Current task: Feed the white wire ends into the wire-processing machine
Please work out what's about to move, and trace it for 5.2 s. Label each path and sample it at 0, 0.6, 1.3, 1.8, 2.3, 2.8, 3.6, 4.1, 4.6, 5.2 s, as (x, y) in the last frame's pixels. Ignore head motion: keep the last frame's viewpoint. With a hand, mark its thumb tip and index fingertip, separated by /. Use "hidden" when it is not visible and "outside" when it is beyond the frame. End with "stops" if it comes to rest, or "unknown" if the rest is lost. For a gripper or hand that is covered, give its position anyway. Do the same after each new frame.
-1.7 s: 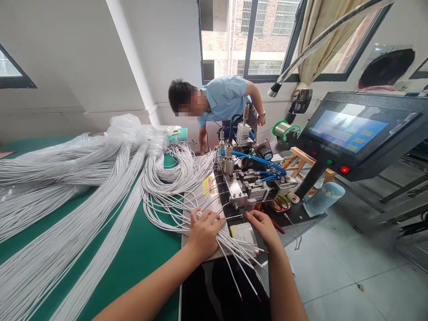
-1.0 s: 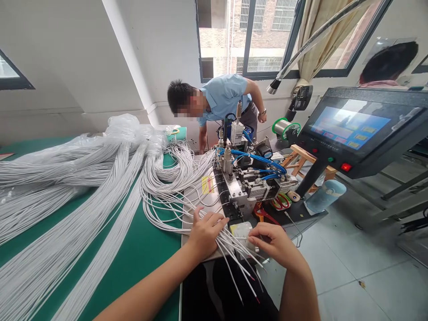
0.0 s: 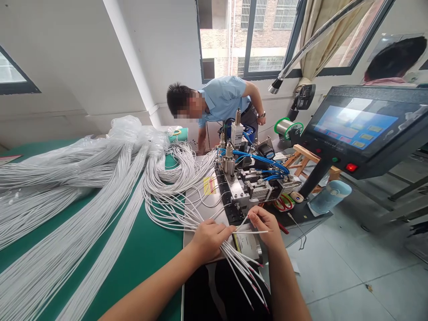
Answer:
left hand: (227, 236)/(235, 229) (221, 229)/(231, 219) (222, 228)/(230, 218) (221, 228)/(227, 222) (221, 226)/(228, 214) (231, 235)/(236, 227) (220, 229)/(230, 220) (218, 228)/(228, 219) (219, 228)/(228, 221) (224, 233)/(235, 225)
right hand: (249, 213)/(250, 221) (247, 212)/(250, 220) (246, 212)/(251, 221) (246, 213)/(250, 222) (262, 249)/(252, 240) (257, 217)/(255, 216) (249, 214)/(250, 217) (246, 212)/(250, 220) (257, 246)/(257, 250) (253, 212)/(253, 219)

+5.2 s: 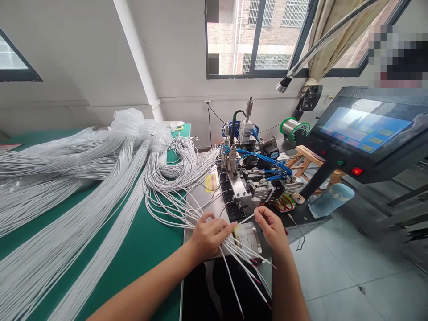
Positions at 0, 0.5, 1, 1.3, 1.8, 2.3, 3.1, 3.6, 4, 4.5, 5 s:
left hand: (225, 231)/(237, 224) (217, 226)/(233, 220) (217, 227)/(232, 218) (217, 228)/(231, 218) (218, 228)/(230, 218) (220, 225)/(229, 217) (219, 224)/(233, 217) (217, 225)/(232, 219) (218, 229)/(231, 224) (220, 225)/(232, 220) (222, 221)/(228, 218)
right hand: (255, 212)/(255, 218) (250, 211)/(250, 217) (248, 212)/(251, 220) (247, 213)/(252, 220) (248, 212)/(251, 219) (252, 214)/(254, 222) (287, 193)/(289, 183) (336, 150)/(349, 144) (338, 141)/(347, 130) (254, 216)/(244, 211) (219, 244)/(214, 241)

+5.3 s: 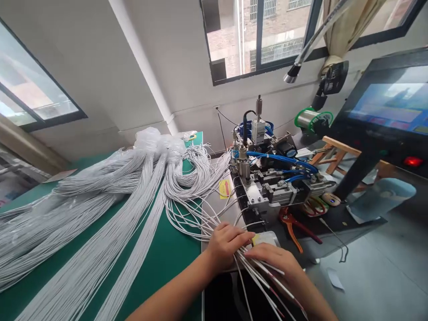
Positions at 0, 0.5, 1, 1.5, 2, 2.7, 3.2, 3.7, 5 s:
left hand: (247, 244)/(253, 236) (246, 239)/(252, 232) (247, 241)/(253, 234) (240, 233)/(249, 230) (237, 234)/(251, 229) (236, 235)/(250, 225) (236, 234)/(248, 227) (241, 230)/(248, 223) (240, 234)/(241, 242)
right hand: (258, 268)/(246, 259) (273, 240)/(267, 238) (272, 230)/(269, 228) (270, 230)/(263, 230) (269, 225)/(269, 227) (265, 219)/(272, 227) (268, 220)/(272, 230) (260, 249)/(253, 247) (274, 227)/(268, 226)

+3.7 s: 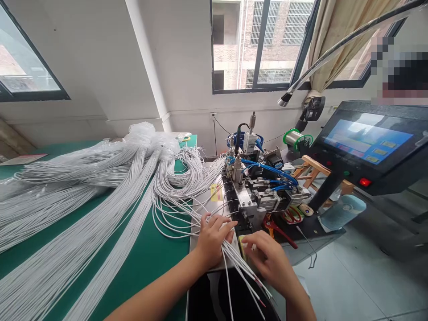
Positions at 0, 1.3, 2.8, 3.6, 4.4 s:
left hand: (231, 230)/(238, 224) (230, 234)/(229, 242) (224, 235)/(236, 227) (229, 234)/(239, 232) (229, 238)/(241, 235)
right hand: (247, 248)/(242, 246) (261, 229)/(254, 228) (252, 222)/(258, 229) (262, 247)/(263, 255) (258, 225)/(256, 232)

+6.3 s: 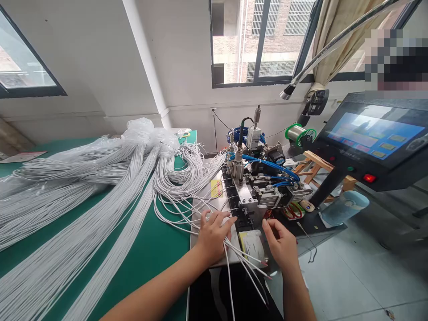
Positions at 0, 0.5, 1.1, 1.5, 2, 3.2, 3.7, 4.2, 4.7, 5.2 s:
bunch of white wires: (228, 243) (225, 243) (231, 240) (231, 242) (231, 243) (231, 234) (230, 235) (229, 236) (228, 237) (237, 253)
looped bundle of white wires: (187, 177) (187, 177) (187, 177) (184, 173) (184, 173) (181, 167) (182, 164) (180, 168) stops
left hand: (227, 229)/(237, 219) (225, 230)/(235, 222) (200, 190)/(203, 180) (205, 188)/(196, 171) (202, 184)/(197, 172) (197, 179)/(198, 165) (199, 163)/(197, 153) (203, 177)/(206, 167) (235, 229)/(242, 221) (239, 241)/(246, 230)
right hand: (263, 223)/(264, 232) (231, 259)/(220, 248) (234, 251)/(230, 246) (237, 252)/(232, 246) (237, 250)/(231, 246) (238, 246)/(231, 239) unknown

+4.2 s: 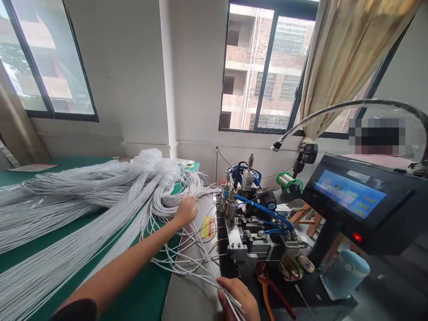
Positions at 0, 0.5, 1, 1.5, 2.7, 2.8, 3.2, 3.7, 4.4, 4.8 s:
bunch of white wires: (211, 290) (209, 291) (216, 316) (212, 309) (212, 298) (212, 298) (212, 296) (213, 296) (213, 295) (210, 290)
left hand: (196, 212)/(200, 202) (219, 281)/(228, 271) (222, 298)/(231, 283) (221, 295)/(222, 290) (214, 286)/(226, 276) (213, 286)/(225, 276) (210, 289)/(223, 273) (209, 287)/(218, 277) (211, 290)/(218, 273) (212, 280)/(216, 279)

